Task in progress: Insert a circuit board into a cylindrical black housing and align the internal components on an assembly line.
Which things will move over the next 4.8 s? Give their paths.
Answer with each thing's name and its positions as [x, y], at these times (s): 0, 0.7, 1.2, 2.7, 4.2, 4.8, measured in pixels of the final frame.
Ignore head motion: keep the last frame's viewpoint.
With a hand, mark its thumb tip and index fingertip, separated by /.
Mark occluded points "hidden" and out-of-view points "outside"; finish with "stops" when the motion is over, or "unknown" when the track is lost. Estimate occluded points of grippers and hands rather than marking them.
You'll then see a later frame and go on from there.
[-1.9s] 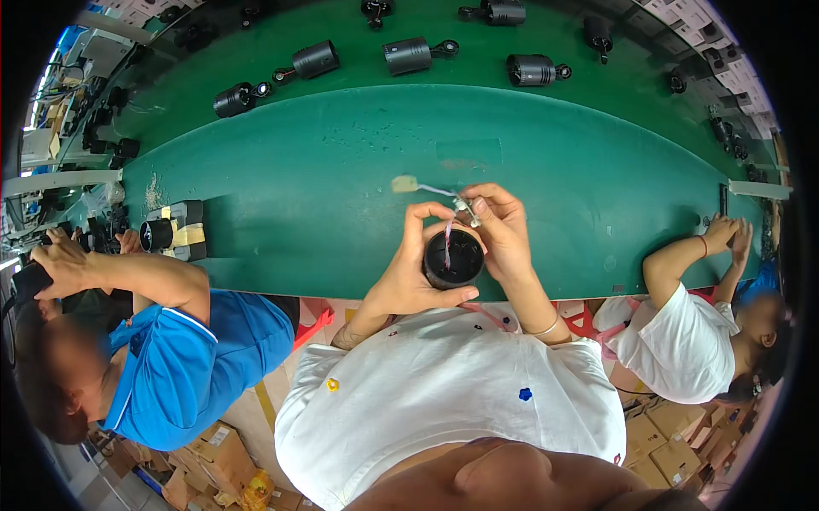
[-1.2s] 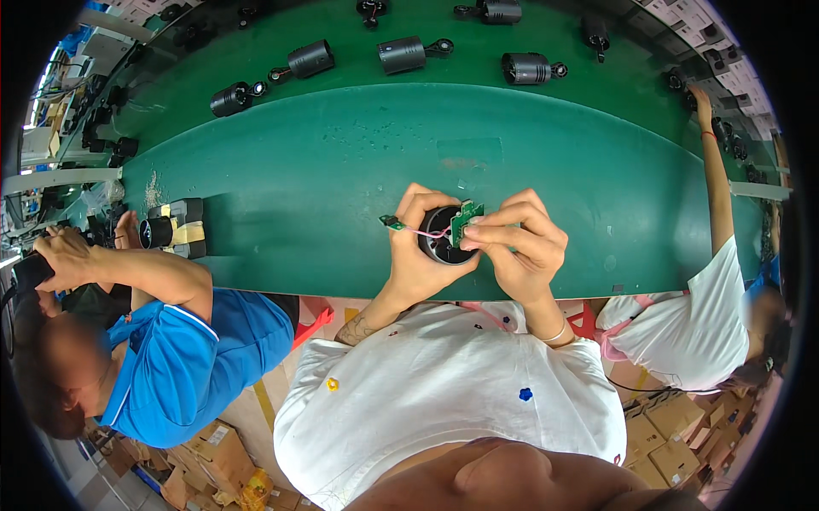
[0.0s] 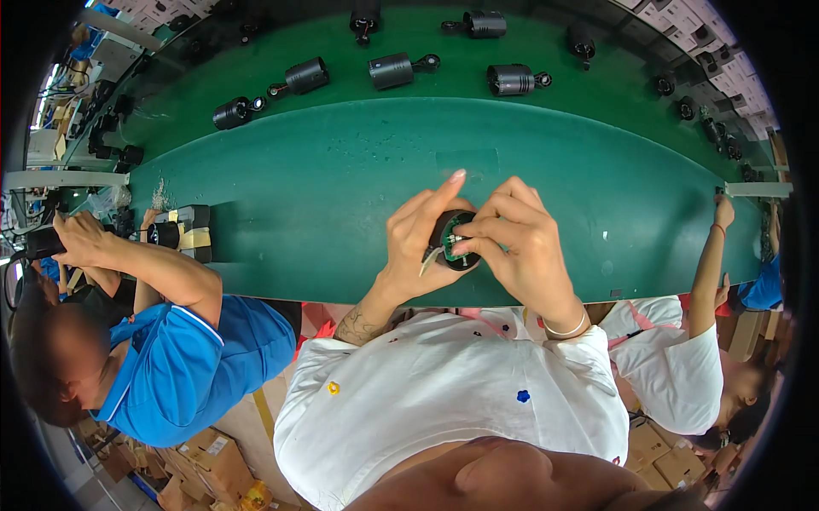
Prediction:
black cylindrical housing: [454, 240] [443, 234] [446, 236] [442, 221] [462, 247] [456, 235]
green circuit board with wires: [454, 238] [442, 231] [442, 231] [438, 222] [459, 243] [459, 231]
left hand: [471, 234]/[456, 173] [464, 234]/[402, 163] [471, 243]/[449, 164] [472, 238]/[444, 195] [482, 238]/[457, 218] [470, 227]/[453, 216]
right hand: [459, 248]/[456, 241] [444, 249]/[438, 209] [440, 248]/[431, 205] [451, 231]/[453, 218] [449, 258]/[461, 256] [439, 251]/[470, 200]

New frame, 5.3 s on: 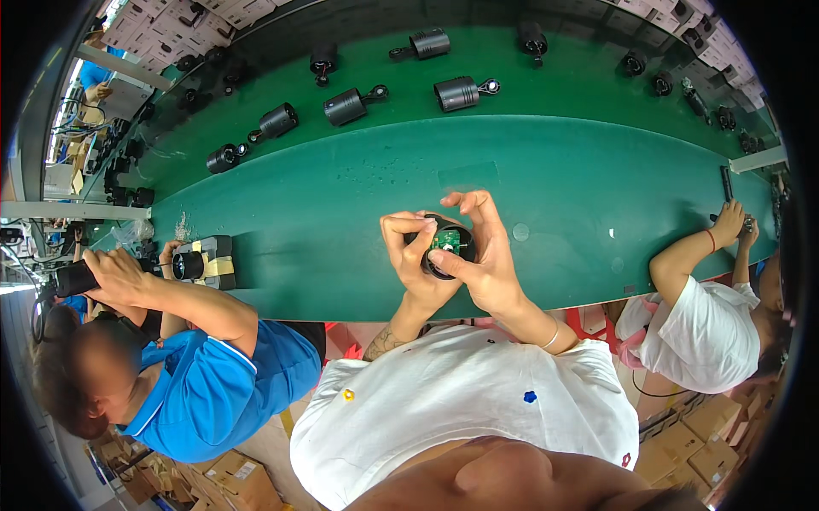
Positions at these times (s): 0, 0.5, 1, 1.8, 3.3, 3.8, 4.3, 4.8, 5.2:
black cylindrical housing: [447, 247] [456, 254] [490, 208] [516, 205] [562, 101] stops
green circuit board with wires: [447, 243] [457, 258] [485, 222] hidden hidden hidden hidden hidden hidden
left hand: [461, 239]/[440, 226] [474, 264]/[465, 218] [479, 261]/[469, 218] [468, 280]/[497, 210] [476, 217]/[490, 202] [492, 210]/[500, 193] [498, 215]/[503, 195] [501, 188]/[501, 176] [501, 186]/[504, 169]
right hand: [433, 262]/[454, 211] [459, 243]/[463, 192] [481, 214]/[510, 173] [495, 213]/[521, 204] [517, 128]/[517, 132] [533, 127]/[528, 130] [552, 128]/[542, 111] [548, 119]/[544, 99] [536, 120]/[521, 96]

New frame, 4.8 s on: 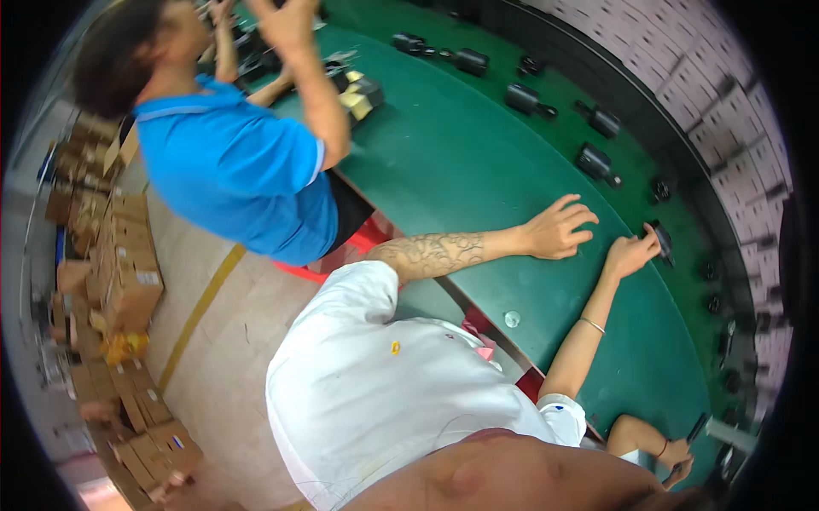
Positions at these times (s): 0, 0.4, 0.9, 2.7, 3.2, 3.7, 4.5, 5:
left hand: [575, 245]/[584, 236] [577, 244]/[591, 233] [604, 229]/[637, 258] unknown
right hand: [635, 240]/[645, 225] [627, 233]/[633, 209] [605, 196]/[614, 167] unknown

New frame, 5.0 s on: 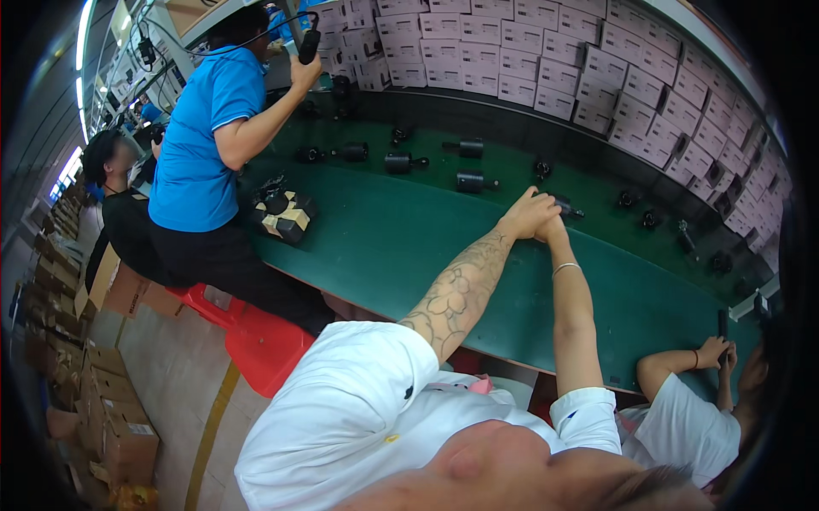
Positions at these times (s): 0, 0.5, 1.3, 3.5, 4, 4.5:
left hand: [541, 223]/[554, 214] [545, 235]/[549, 231] [523, 230]/[527, 226] [534, 226]/[536, 222] [534, 225]/[537, 221] unknown
right hand: [528, 221]/[524, 208] [526, 205]/[539, 187] [496, 205]/[505, 187] [501, 229]/[500, 218] stops

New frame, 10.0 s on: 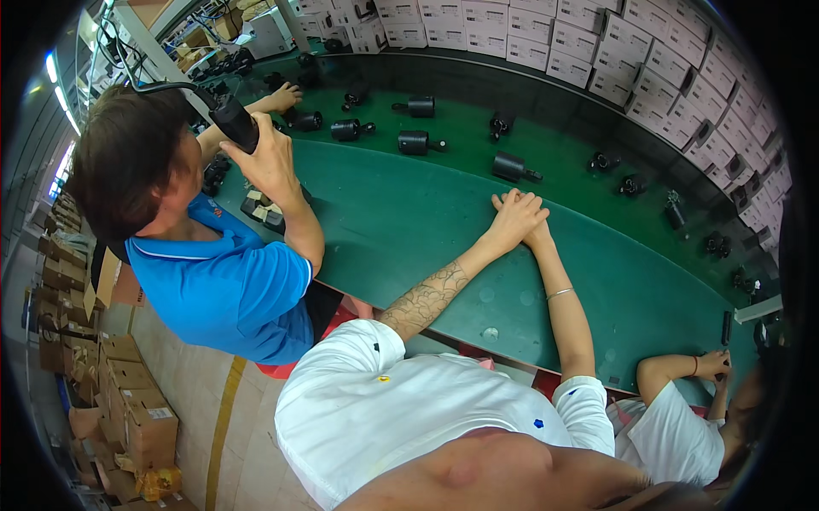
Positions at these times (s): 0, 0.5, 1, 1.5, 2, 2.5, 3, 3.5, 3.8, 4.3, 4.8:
right hand: [505, 204]/[498, 192] [506, 204]/[498, 192] [508, 205]/[499, 194] [509, 206]/[501, 194] [511, 207]/[501, 195] [515, 211]/[505, 198] [514, 212]/[506, 197] [519, 214]/[511, 199] [521, 214]/[513, 199] [524, 216]/[518, 201] [525, 217]/[520, 202]

